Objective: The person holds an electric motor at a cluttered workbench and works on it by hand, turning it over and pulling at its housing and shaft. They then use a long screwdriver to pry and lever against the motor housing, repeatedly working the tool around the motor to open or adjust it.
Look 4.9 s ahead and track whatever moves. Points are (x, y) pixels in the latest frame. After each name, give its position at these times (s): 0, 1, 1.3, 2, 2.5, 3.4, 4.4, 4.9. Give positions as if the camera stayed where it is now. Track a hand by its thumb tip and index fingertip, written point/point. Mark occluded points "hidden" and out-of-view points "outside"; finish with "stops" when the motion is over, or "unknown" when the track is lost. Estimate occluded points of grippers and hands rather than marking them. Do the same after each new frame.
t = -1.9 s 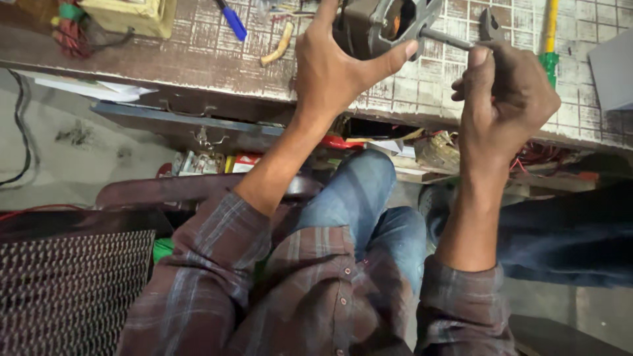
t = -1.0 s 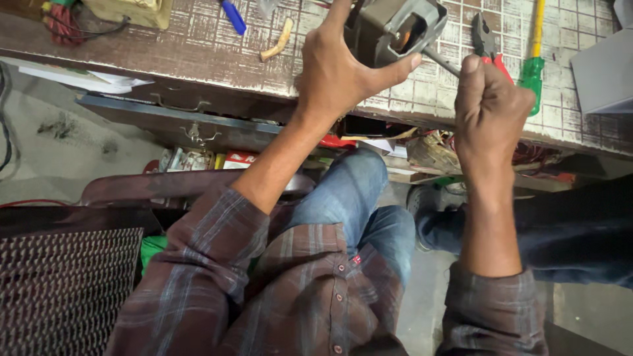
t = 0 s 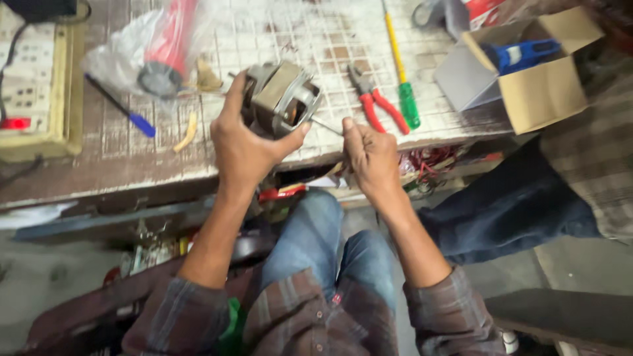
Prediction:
long yellow screwdriver with green handle: (398, 59) (398, 59) (395, 55) (407, 167) (370, 207) stops
right hand: (344, 121)/(348, 150) (368, 123)/(388, 109) (386, 103)/(407, 89) (439, 236)/(451, 222) (420, 266)/(431, 253) (421, 273)/(432, 259) stops

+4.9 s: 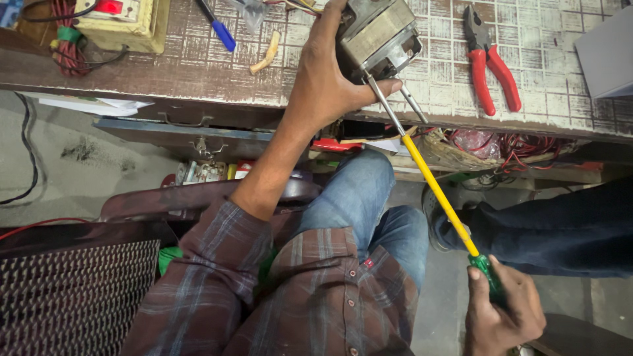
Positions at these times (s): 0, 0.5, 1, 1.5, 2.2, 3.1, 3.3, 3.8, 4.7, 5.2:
right hand: (475, 265)/(492, 259) (486, 263)/(499, 259) (464, 270)/(494, 259) (477, 264)/(491, 255) (458, 268)/(492, 255) (460, 271)/(493, 258) (478, 264)/(489, 253) (469, 269)/(492, 265) (463, 271)/(477, 255) (468, 273)/(487, 260)

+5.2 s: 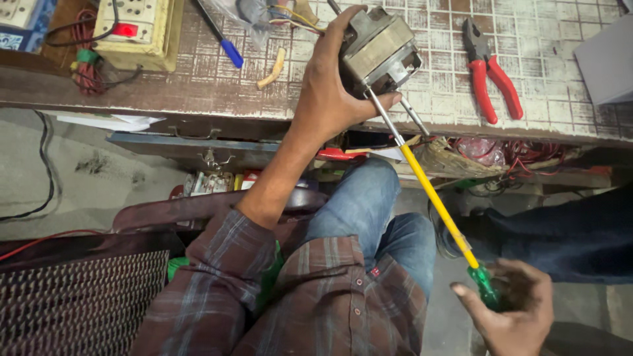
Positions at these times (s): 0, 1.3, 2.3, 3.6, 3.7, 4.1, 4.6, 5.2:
long yellow screwdriver with green handle: (431, 194) (428, 194) (432, 195) (436, 193) (441, 192) (440, 190) (444, 193) (444, 194)
right hand: (476, 281)/(495, 268) (476, 281)/(493, 263) (472, 285)/(498, 275) (478, 285)/(501, 279) (491, 281)/(501, 276) (487, 285)/(501, 273) (479, 284)/(498, 269) (499, 285)/(501, 279)

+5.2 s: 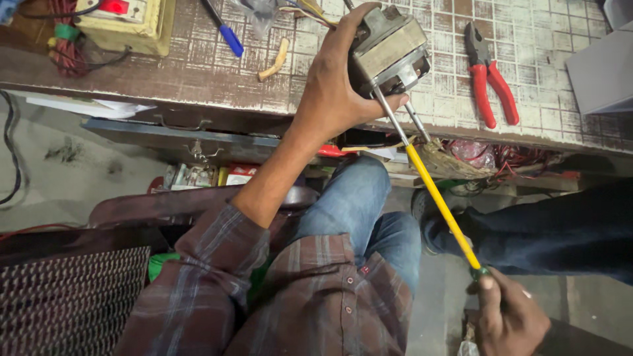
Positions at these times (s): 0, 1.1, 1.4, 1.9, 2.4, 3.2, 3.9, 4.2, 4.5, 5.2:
grey metal electric motor: (390, 50) (387, 51) (385, 51) (383, 54) (382, 54) (383, 56) (386, 58) (384, 58) (385, 64) (380, 70)
long yellow screwdriver with green handle: (436, 195) (425, 194) (431, 196) (462, 195) (451, 191) (466, 188) (473, 189) (477, 191) (467, 208) (440, 243)
left hand: (401, 99)/(371, 4) (398, 97)/(371, 2) (394, 99)/(371, 5) (389, 105)/(373, 14) (389, 107)/(376, 11) (391, 104)/(374, 13) (393, 105)/(373, 16) (391, 106)/(374, 11) (394, 111)/(377, 15) (385, 118)/(375, 18)
right hand: (486, 283)/(488, 277) (472, 284)/(475, 271) (474, 287)/(492, 280) (484, 285)/(503, 280) (476, 279)/(496, 273) (507, 276)/(520, 267) (527, 275)/(531, 274) (522, 274)/(530, 274) (502, 287)/(506, 291) (485, 315)/(485, 303)

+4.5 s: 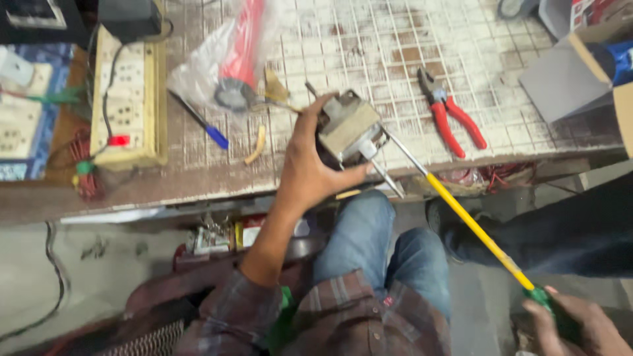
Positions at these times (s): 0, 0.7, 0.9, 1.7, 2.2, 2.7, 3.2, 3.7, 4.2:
long yellow screwdriver with green handle: (471, 223) (455, 262) (456, 251) (459, 233) (449, 230) (448, 231) (450, 230) (455, 227) (450, 230)
right hand: (525, 299)/(530, 301) (515, 331)/(514, 317) (509, 330)/(514, 317) (522, 311)/(548, 310) (516, 301)/(513, 298) (511, 306)/(526, 295) (512, 311)/(529, 297) (530, 306)/(533, 296) (509, 314)/(526, 296)

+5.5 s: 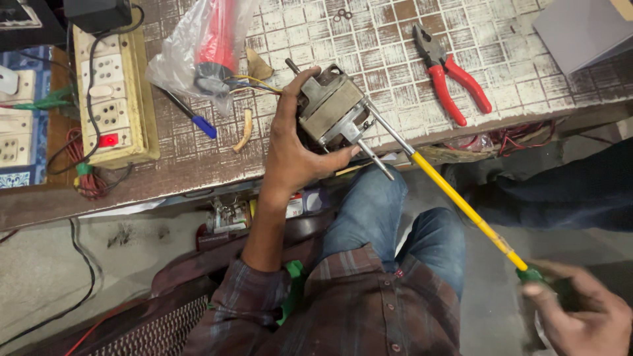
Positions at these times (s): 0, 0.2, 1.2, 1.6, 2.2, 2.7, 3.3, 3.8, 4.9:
grey metal electric motor: (331, 109) (332, 109) (332, 108) (341, 115) (335, 110) (329, 94) (337, 85) (340, 79) (338, 91)
long yellow screwdriver with green handle: (459, 201) (465, 197) (458, 201) (444, 178) (466, 180) (465, 191) (437, 199) (446, 181) (467, 182)
left hand: (354, 147)/(313, 69) (355, 149)/(316, 69) (354, 148)/(314, 69) (360, 158)/(325, 74) (357, 145)/(294, 74) (349, 130)/(297, 46) (367, 112)/(305, 54) (370, 108)/(303, 60) (362, 121)/(306, 50)
right hand: (526, 280)/(541, 266) (527, 277)/(547, 265) (524, 283)/(540, 264) (511, 259)/(511, 253) (516, 263)/(514, 260) (515, 269)/(514, 264) (506, 271)/(524, 260) (518, 259)/(533, 243) (553, 255)/(582, 242)

